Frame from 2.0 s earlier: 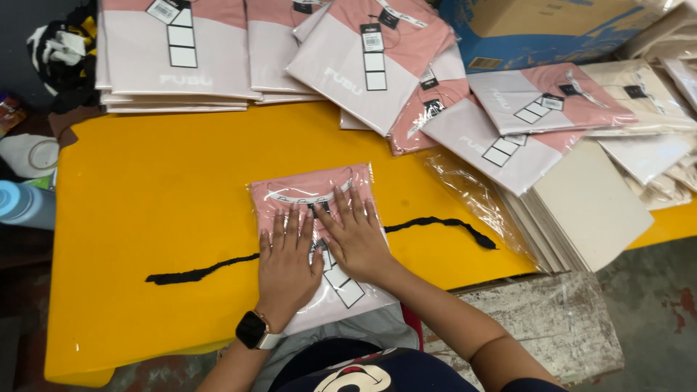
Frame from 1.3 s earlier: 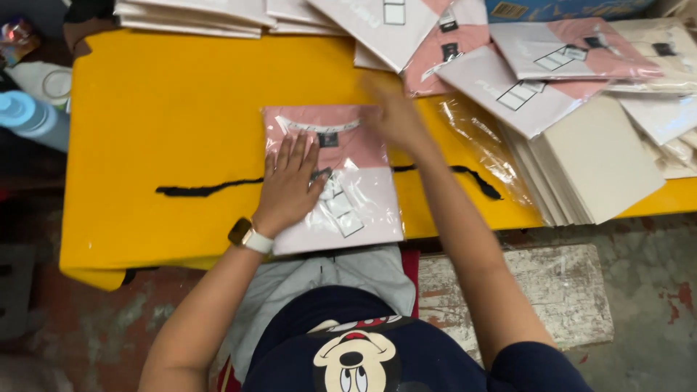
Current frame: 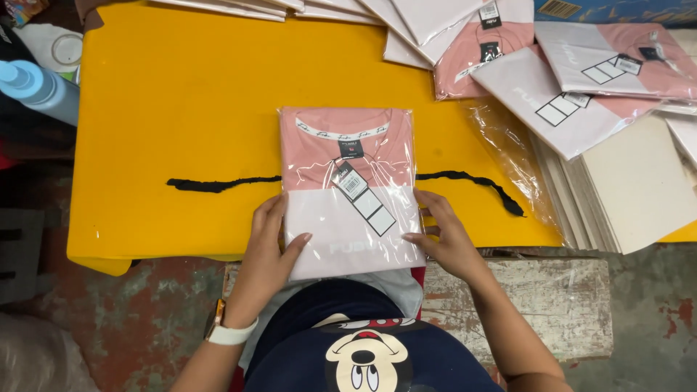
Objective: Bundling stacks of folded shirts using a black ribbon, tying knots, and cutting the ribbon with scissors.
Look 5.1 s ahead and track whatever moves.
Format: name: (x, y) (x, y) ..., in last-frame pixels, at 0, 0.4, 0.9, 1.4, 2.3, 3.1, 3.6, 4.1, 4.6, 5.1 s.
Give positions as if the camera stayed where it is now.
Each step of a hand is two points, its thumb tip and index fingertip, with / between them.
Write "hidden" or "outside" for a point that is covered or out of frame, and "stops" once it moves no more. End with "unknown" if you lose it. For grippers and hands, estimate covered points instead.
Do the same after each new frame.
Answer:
stack of bagged pink and white shirts: (351, 193) (343, 278) stops
bagged pink and white shirt: (430, 15) (430, 15) outside (340, 194) (342, 180) (341, 192) stops
bagged pink and white shirt: hidden hidden (417, 33) (417, 33) (417, 33) (336, 182) (318, 4) outside outside outside
bagged pink and white shirt: (485, 46) (485, 46) (485, 46) (485, 46) (485, 46) (485, 46) (482, 15) outside (294, 154) (325, 153)
left hand: (306, 235)/(284, 194) (289, 217)/(269, 178) (247, 204)/(249, 176) (303, 209)/(279, 162) (287, 189)/(253, 147) (279, 192)/(267, 141) (242, 19)/outside outside (177, 113)/(266, 95) (268, 270)/(301, 234)
right hand: (407, 236)/(415, 193) (417, 107)/(447, 67) (453, 50)/(438, 27) (395, 285)/(391, 234) (410, 137)/(434, 104) (380, 272)/(378, 229) (438, 98)/(452, 59) outside (475, 117)/(437, 133) (430, 114)/(423, 117)

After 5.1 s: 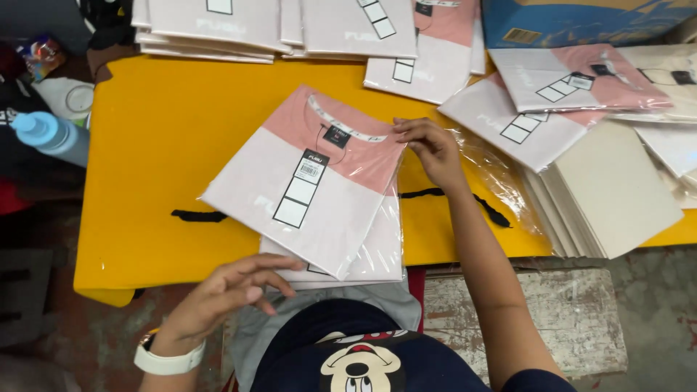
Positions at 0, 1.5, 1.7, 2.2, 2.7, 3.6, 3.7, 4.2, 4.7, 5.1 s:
stack of bagged pink and white shirts: (348, 283) hidden hidden hidden hidden hidden (335, 213) (336, 211) (328, 201) (320, 186)
bagged pink and white shirt: (310, 182) (330, 210) (332, 213) (333, 219) (333, 219) hidden hidden hidden hidden hidden
bagged pink and white shirt: (427, 57) (427, 57) (427, 57) (435, 43) (410, 111) (337, 218) (335, 212) hidden hidden hidden
left hand: (258, 293)/(290, 258) (281, 257)/(258, 219) (286, 261)/(261, 221) (276, 250)/(260, 206) (224, 243)/(239, 200) (266, 252)/(254, 210) (254, 241)/(247, 199) (274, 249)/(251, 206) (269, 243)/(251, 204) (264, 223)/(245, 184)
right hand: (407, 140)/(400, 144) (390, 229)/(409, 191) (389, 235)/(406, 191) (419, 89)/(414, 63) (474, 156)/(463, 143) (395, 253)/(412, 206) (391, 254)/(410, 206) (389, 230)/(406, 187) (377, 236)/(404, 186) (371, 216)/(397, 168)

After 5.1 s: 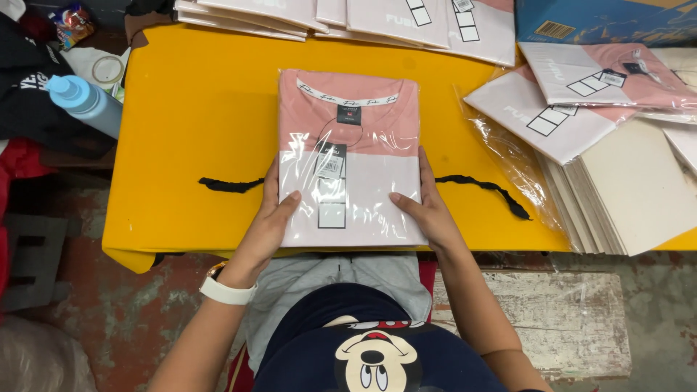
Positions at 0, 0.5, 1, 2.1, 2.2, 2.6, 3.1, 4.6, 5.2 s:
stack of bagged pink and white shirts: (350, 159) (349, 166) (349, 166) (349, 166) (349, 166) (349, 166) (349, 166) (403, 191) (404, 201)
black ribbon: (452, 179) (442, 185) (435, 140) (343, 157) (348, 156) (341, 155) (315, 152) (415, 192) (417, 195)
left hand: (294, 189)/(277, 152) (200, 185)/(201, 180) (222, 123)/(233, 132) (314, 156)/(323, 152) (313, 156)/(320, 153) (300, 159)/(293, 149) (255, 171)/(259, 175) (392, 137)/(388, 162) (407, 184)/(397, 195)
right hand: (395, 193)/(423, 149) (528, 198)/(525, 189) (527, 23)/(520, 16) (305, 94)/(291, 104) (310, 121)/(289, 132) (310, 145)/(307, 149) (336, 139)/(335, 128) (478, 206)/(454, 223) (486, 182)/(471, 209)

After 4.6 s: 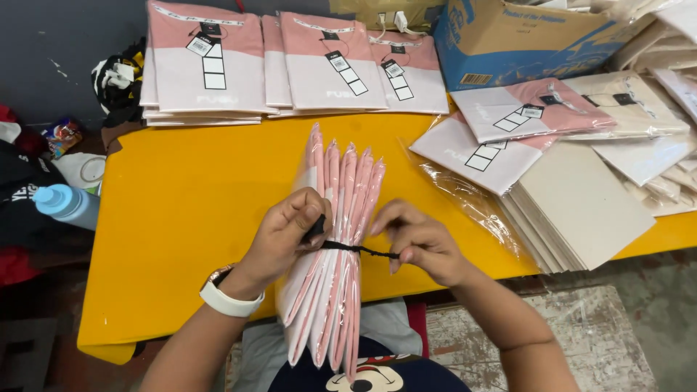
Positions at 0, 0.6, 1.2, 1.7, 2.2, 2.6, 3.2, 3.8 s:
stack of bagged pink and white shirts: (332, 248) (330, 260) (322, 270) (323, 278) (327, 279) (338, 285) (313, 274) (292, 261)
black ribbon: (346, 247) (345, 251) (338, 265) (334, 264) (339, 266) (311, 275) (309, 272) (294, 259)
left hand: (320, 202)/(321, 224) (334, 242)/(328, 253) (339, 245)/(333, 263) (328, 238)/(324, 255) (329, 245)/(326, 260) (308, 246)/(313, 264) (271, 241)/(274, 265) (213, 257)/(216, 281)
right hand: (399, 251)/(388, 269) (395, 231)/(396, 255) (320, 190)/(303, 137) (302, 169)/(277, 141) (357, 247)/(359, 248) (389, 260)/(390, 288) (384, 241)/(386, 267) (334, 239)/(366, 251)

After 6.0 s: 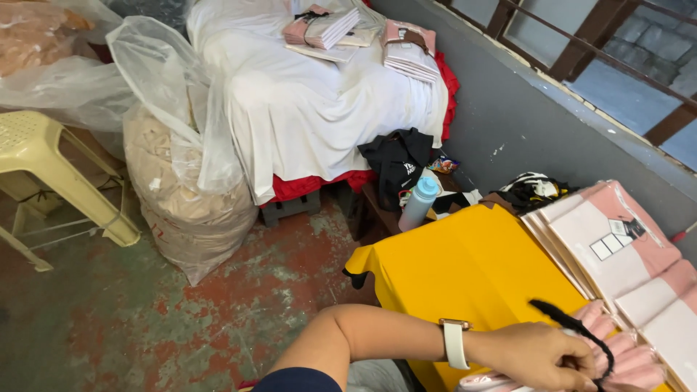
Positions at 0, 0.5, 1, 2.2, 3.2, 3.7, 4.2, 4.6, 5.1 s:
stack of bagged pink and white shirts: (594, 359) (600, 363) (555, 386) outside (542, 383) (468, 369) (533, 385) (524, 379) (524, 379)
black ribbon: (583, 330) (583, 338) (562, 336) outside (529, 371) (450, 331) (515, 388) (505, 389) (505, 389)
left hand: (588, 381)/(581, 379) outside/(588, 387) outside/(581, 389) (563, 386)/(567, 374) (510, 361)/(514, 348) (421, 358)/(427, 337) (542, 377)/(564, 350) (515, 364)/(549, 339) (511, 360)/(547, 338)

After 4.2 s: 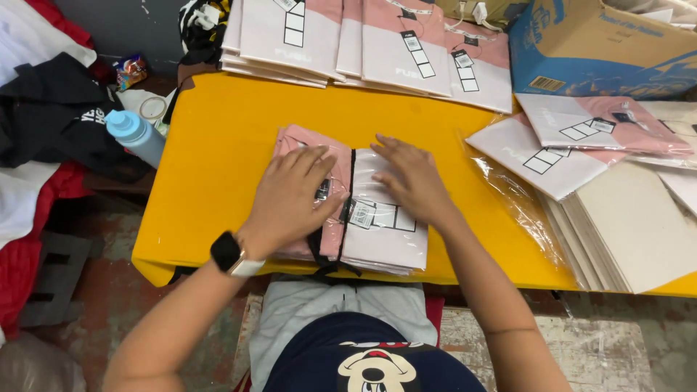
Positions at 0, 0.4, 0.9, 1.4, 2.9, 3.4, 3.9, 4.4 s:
stack of bagged pink and white shirts: (348, 204) (343, 203) (343, 203) (344, 207) (341, 196) (337, 208) (367, 171) (364, 164)
black ribbon: (346, 212) (344, 218) (344, 218) (335, 247) (342, 206) (343, 205) (368, 197) (363, 182)
left hand: (342, 202)/(336, 163) (328, 204)/(329, 159) (325, 203)/(328, 158) (335, 161)/(339, 136) (336, 153)/(342, 151) (298, 132)/(301, 118) (304, 193)/(260, 137) (315, 193)/(280, 137)
right hand: (373, 178)/(369, 148) (346, 199)/(351, 163) (347, 199)/(353, 165) (339, 231)/(341, 233) (346, 166)/(352, 165) (383, 110)/(395, 114) (460, 182)/(452, 140) (409, 163)/(439, 143)

